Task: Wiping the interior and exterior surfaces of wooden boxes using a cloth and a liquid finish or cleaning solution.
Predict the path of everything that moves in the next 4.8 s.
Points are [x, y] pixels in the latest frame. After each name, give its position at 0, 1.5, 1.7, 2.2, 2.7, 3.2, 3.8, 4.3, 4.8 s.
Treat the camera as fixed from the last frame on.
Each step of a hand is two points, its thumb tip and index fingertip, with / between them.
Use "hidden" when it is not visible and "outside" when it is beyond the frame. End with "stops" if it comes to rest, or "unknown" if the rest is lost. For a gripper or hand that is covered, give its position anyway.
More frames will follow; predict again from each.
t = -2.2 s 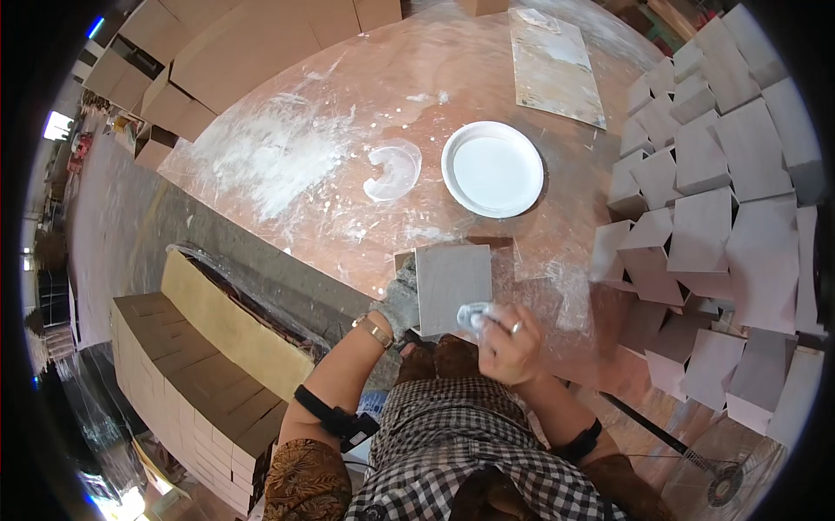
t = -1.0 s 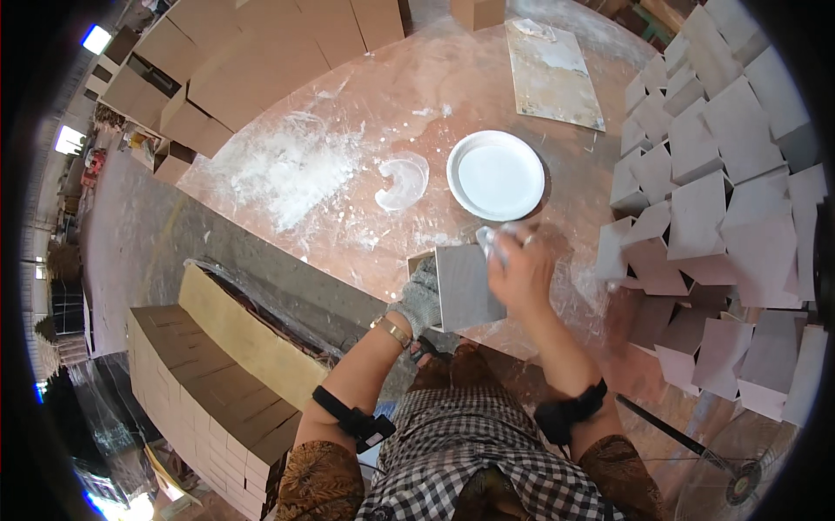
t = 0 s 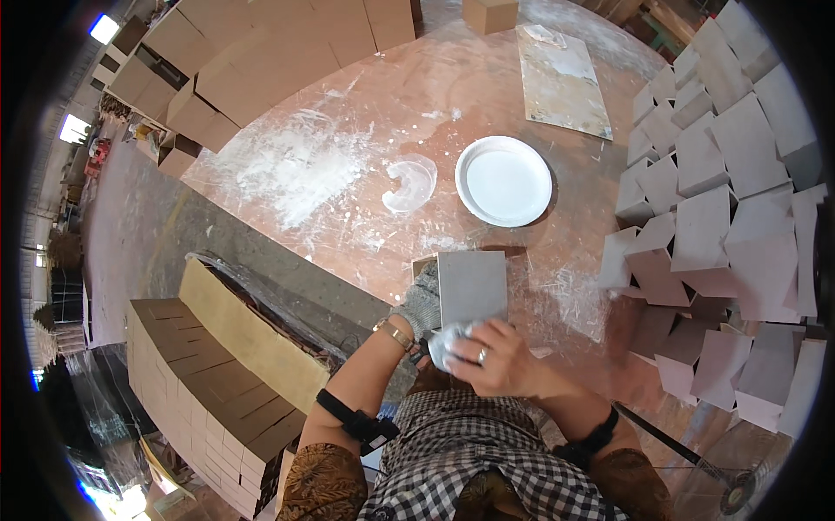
white-coated wooden box: [471, 289] [470, 288] [470, 297] [468, 271] [396, 259] [346, 283] [329, 248] [332, 235] [373, 235]
blue-grey cloth: [450, 346] [481, 349] [443, 251] [573, 373] [569, 344] [605, 394] [593, 425] [567, 381] [562, 408]
left hand: [461, 304]/[470, 283] [462, 302]/[465, 267] [466, 274]/[472, 262] [454, 300]/[452, 275] [398, 304]/[396, 252] [374, 342]/[364, 292] [381, 321]/[364, 265] [338, 261]/[334, 204] [412, 284]/[415, 247]
right hand: [466, 354]/[455, 351] [494, 359]/[483, 357] [466, 269]/[452, 259] [576, 381]/[588, 359] [587, 346]/[593, 318] [606, 403]/[656, 349] [636, 440]/[649, 377] [591, 391]/[604, 344] [561, 414]/[592, 392]

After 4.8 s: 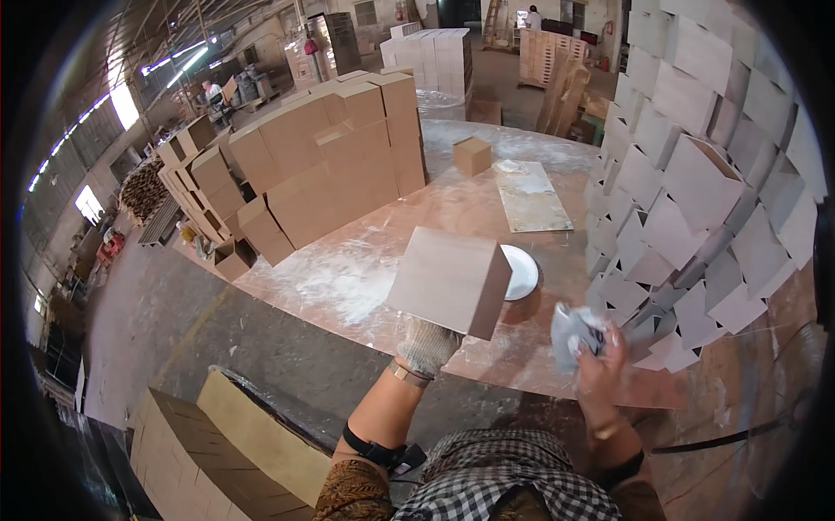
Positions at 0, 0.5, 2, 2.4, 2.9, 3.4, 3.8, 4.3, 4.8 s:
white-coated wooden box: [450, 283] [467, 257] [501, 262] [480, 258] [407, 291] [480, 182] [673, 72] [689, 132] [735, 142]
blue-grey cloth: [574, 336] [532, 274] [619, 332] [608, 306] [603, 306] [618, 338] [631, 366] [634, 395] [627, 394]
left hand: [474, 307]/[473, 286] [515, 278]/[505, 262] [517, 283]/[508, 267] [498, 288]/[485, 257] [446, 277]/[438, 262] [480, 159]/[471, 145] [688, 58]/[671, 44] [693, 93]/[675, 77] [752, 109]/[742, 113]
right hand: [576, 341]/[584, 317] [534, 295]/[544, 273] [632, 330]/[631, 304] [611, 303]/[615, 288] [606, 301]/[610, 287] [619, 333]/[622, 325] [634, 364]/[639, 354] [638, 395]/[645, 387] [637, 388]/[638, 381]

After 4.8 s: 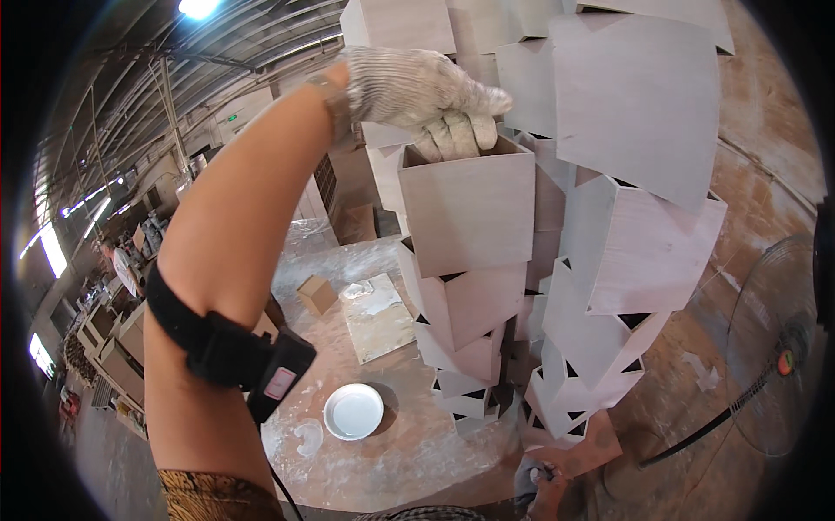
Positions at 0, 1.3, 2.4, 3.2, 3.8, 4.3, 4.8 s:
brown wooden box: [195, 336] [195, 336] [215, 321] hidden hidden hidden hidden
blue-grey cloth: [527, 482] hidden hidden [321, 447] [388, 428] [380, 411] [380, 410]
left hand: [481, 130]/[471, 149] [322, 328]/[318, 309] [217, 334]/[217, 324] unknown
right hand: [536, 473]/[537, 464] [399, 437]/[397, 437] [296, 408]/[301, 409] [319, 430]/[316, 430] [381, 422]/[380, 414] [380, 409]/[380, 403] [381, 408]/[383, 402]

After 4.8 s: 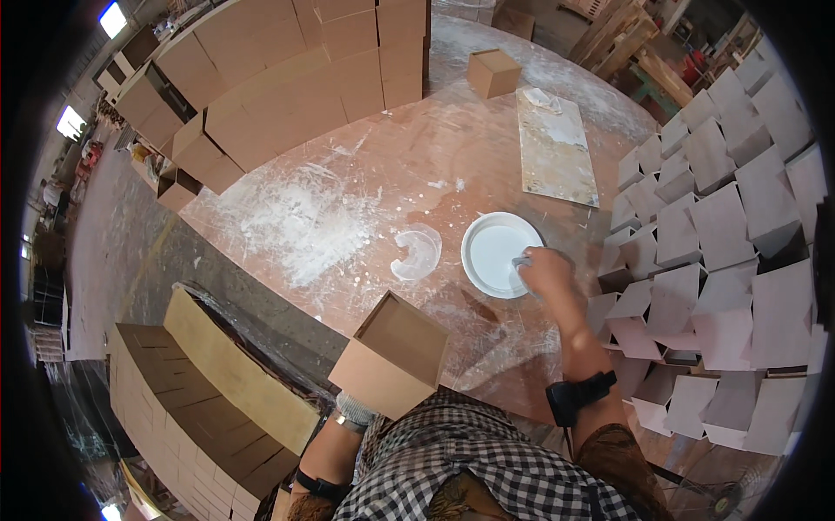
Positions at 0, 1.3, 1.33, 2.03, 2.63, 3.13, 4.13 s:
blue-grey cloth: [522, 266] [449, 316] [442, 313] [392, 368] [370, 283] [328, 289] [274, 343]
right hand: [528, 266]/[529, 256] [440, 305]/[440, 286] [433, 304]/[434, 285] [421, 375]/[396, 367] [370, 279]/[357, 255] [332, 290]/[315, 268] [297, 375]/[291, 368]

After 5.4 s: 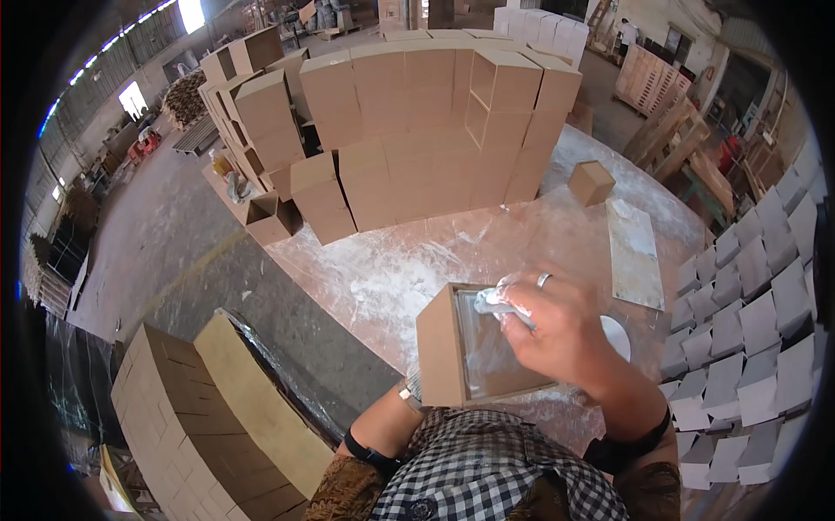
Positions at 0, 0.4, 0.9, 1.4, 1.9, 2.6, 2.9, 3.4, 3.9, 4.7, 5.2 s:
brown wooden box: [478, 345] [463, 348] [465, 364] [458, 359] [463, 384] [482, 367] [483, 357] [484, 382] [455, 380] hidden hidden
blue-grey cloth: [497, 303] [462, 379] [502, 340] [482, 358] [473, 389] [531, 364] [533, 343] [539, 372] [494, 423] [469, 370] [463, 408]
left hand: [477, 323]/[491, 309] [484, 353]/[494, 321] [480, 348]/[490, 321] [483, 365]/[493, 326] [486, 373]/[499, 340] [486, 389]/[489, 364] [476, 375]/[486, 360] [481, 386]/[495, 371] [454, 359]/[476, 344] unknown
right hand: [512, 319]/[508, 304] [497, 396]/[478, 386] [521, 355]/[509, 349] [511, 374]/[501, 370] [489, 402]/[474, 392] [512, 349]/[502, 339] [521, 330]/[512, 317] [542, 380]/[538, 364] [522, 436]/[510, 435] [492, 389]/[484, 378] [497, 424]/[487, 419]

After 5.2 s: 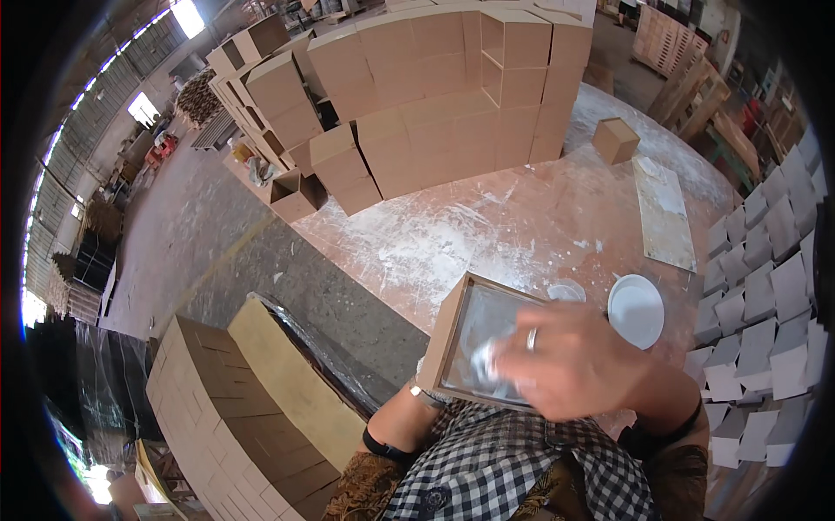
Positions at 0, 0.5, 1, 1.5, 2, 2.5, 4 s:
blue-grey cloth: [489, 362] [484, 380] [525, 379] [523, 394] [547, 369] [497, 383] [521, 358]
right hand: [526, 379]/[514, 373] [514, 383]/[495, 377] [548, 382]/[527, 380] [536, 398]/[517, 392] [548, 370]/[538, 356] [516, 393]/[497, 384] [542, 385]/[530, 379]

